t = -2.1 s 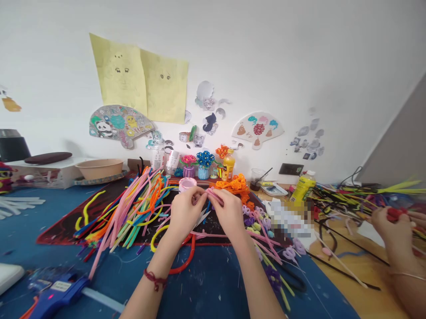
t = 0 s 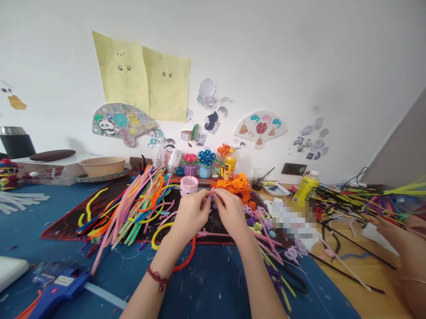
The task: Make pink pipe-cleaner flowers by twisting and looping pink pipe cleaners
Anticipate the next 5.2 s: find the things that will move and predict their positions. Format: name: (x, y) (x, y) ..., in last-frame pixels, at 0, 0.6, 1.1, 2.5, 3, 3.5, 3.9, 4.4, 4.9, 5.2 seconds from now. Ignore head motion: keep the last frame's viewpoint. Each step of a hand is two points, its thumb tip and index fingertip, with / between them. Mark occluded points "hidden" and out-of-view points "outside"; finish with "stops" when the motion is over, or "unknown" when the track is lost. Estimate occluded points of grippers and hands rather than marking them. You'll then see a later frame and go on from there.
bundle of short pink pipe cleaners: (211, 193) (213, 193) (212, 201) (213, 201) (215, 206) (216, 200) (214, 197) (213, 209) (213, 205) (212, 203)
left hand: (209, 200)/(214, 198) (211, 199)/(214, 191) (206, 202)/(208, 203) (216, 198)/(214, 209) (218, 207)/(215, 208) (219, 197)/(216, 208) (215, 195)/(211, 205) (209, 199)/(210, 209) stops
right hand: (214, 195)/(208, 195) (213, 196)/(209, 200) (217, 199)/(211, 203) (219, 199)/(212, 205) (217, 209)/(222, 217) (216, 203)/(218, 213) (217, 195)/(211, 204) (210, 204)/(207, 211) (211, 202)/(211, 209) (215, 202)/(213, 210)

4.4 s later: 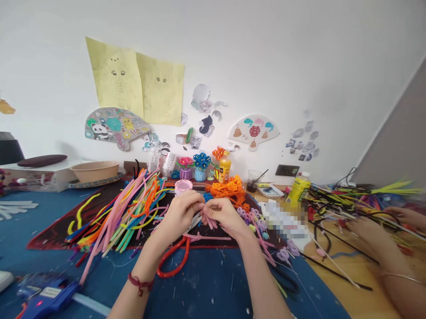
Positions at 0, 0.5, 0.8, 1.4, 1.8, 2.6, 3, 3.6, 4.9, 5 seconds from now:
bundle of short pink pipe cleaners: (206, 214) (206, 209) (206, 207) (206, 215) (207, 208) (208, 208) (208, 209) (208, 208) (209, 197) (208, 197)
left hand: (202, 203)/(203, 213) (205, 205)/(204, 212) (205, 206)/(202, 213) (203, 205)/(202, 213) (203, 204)/(203, 212) (206, 208)/(206, 215) (206, 208)/(204, 220) (207, 209)/(208, 218) (205, 200)/(207, 201) (203, 200)/(205, 202)
right hand: (202, 209)/(200, 216) (204, 206)/(204, 213) (209, 206)/(206, 214) (206, 212)/(203, 223) (205, 210)/(212, 213) (210, 207)/(208, 212) (209, 206)/(209, 213) (213, 203)/(210, 212) (202, 198)/(200, 202) (202, 198)/(202, 206)

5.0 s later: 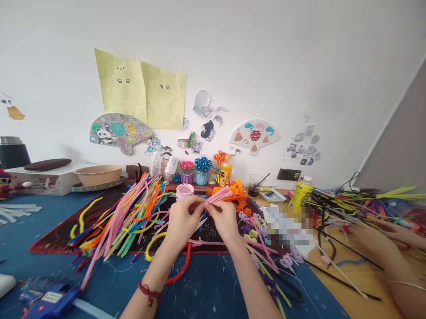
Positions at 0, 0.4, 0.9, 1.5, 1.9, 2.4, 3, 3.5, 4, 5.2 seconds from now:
bundle of short pink pipe cleaners: (210, 201) (204, 200) (204, 198) (210, 197) (211, 197) (205, 199) (205, 198) (205, 199) (200, 196) (206, 197)
left hand: (205, 204)/(206, 206) (202, 199)/(202, 202) (197, 198)/(198, 202) (201, 207)/(209, 198) (210, 202)/(211, 200) (208, 202)/(205, 202) (204, 201)/(205, 203) (204, 198)/(203, 198) (200, 194)/(196, 197) (209, 200)/(206, 198)
right hand: (204, 202)/(203, 210) (202, 206)/(202, 211) (205, 202)/(203, 205) (210, 198)/(209, 201) (212, 196)/(212, 204) (207, 201)/(205, 208) (208, 203)/(205, 203) (208, 200)/(212, 202) (205, 204)/(207, 204) (212, 197)/(208, 201)

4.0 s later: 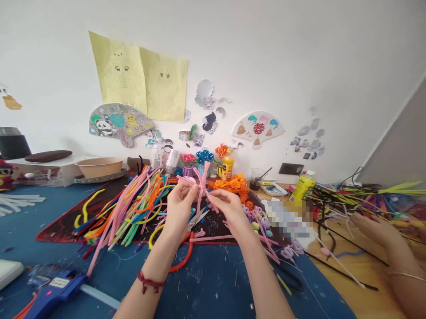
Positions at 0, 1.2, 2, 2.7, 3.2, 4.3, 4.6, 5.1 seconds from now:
bundle of short pink pipe cleaners: (202, 188) (208, 189) (212, 190) (211, 195) (210, 198) (210, 192) (209, 194) (209, 196)
left hand: (202, 186)/(198, 189) (212, 191)/(209, 190) (210, 192)/(211, 192) (207, 193)/(208, 193) (206, 191)/(206, 195) (215, 194)/(212, 194) (214, 193)/(211, 198) (212, 195)/(210, 203)
right hand: (207, 196)/(209, 196) (214, 189)/(211, 193) (211, 191)/(206, 194) (209, 196)/(210, 206) (209, 195)/(210, 204) (212, 190)/(211, 193) (215, 190)/(215, 192) (210, 196)/(208, 197)

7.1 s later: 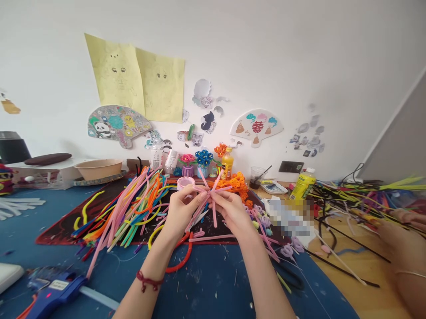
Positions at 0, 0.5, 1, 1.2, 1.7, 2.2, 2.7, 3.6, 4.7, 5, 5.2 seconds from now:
left hand: (209, 194)/(209, 192) (211, 200)/(207, 206) (207, 196)/(199, 206) (206, 195)/(199, 204) (207, 195)/(200, 203) (208, 197)/(201, 205) (208, 198)/(202, 205) (210, 196)/(207, 197) (207, 191)/(208, 199) (212, 196)/(210, 198) (209, 202)/(212, 205)

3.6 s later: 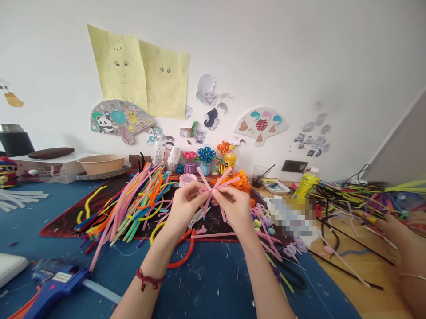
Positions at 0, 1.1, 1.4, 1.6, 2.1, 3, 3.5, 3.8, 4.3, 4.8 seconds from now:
left hand: (214, 193)/(210, 194) (211, 189)/(211, 196) (215, 193)/(213, 195) (212, 199)/(215, 202) (208, 186)/(209, 197) (211, 188)/(211, 198) (213, 192)/(211, 191) (215, 194)/(213, 198) (215, 203)/(214, 213) (215, 190)/(213, 197)
right hand: (213, 192)/(211, 194) (218, 190)/(215, 196) (216, 191)/(217, 198) (215, 192)/(218, 199) (215, 190)/(215, 194) (215, 190)/(218, 198) (213, 192)/(209, 195) (214, 191)/(214, 193) (212, 192)/(215, 199) (218, 188)/(216, 191)

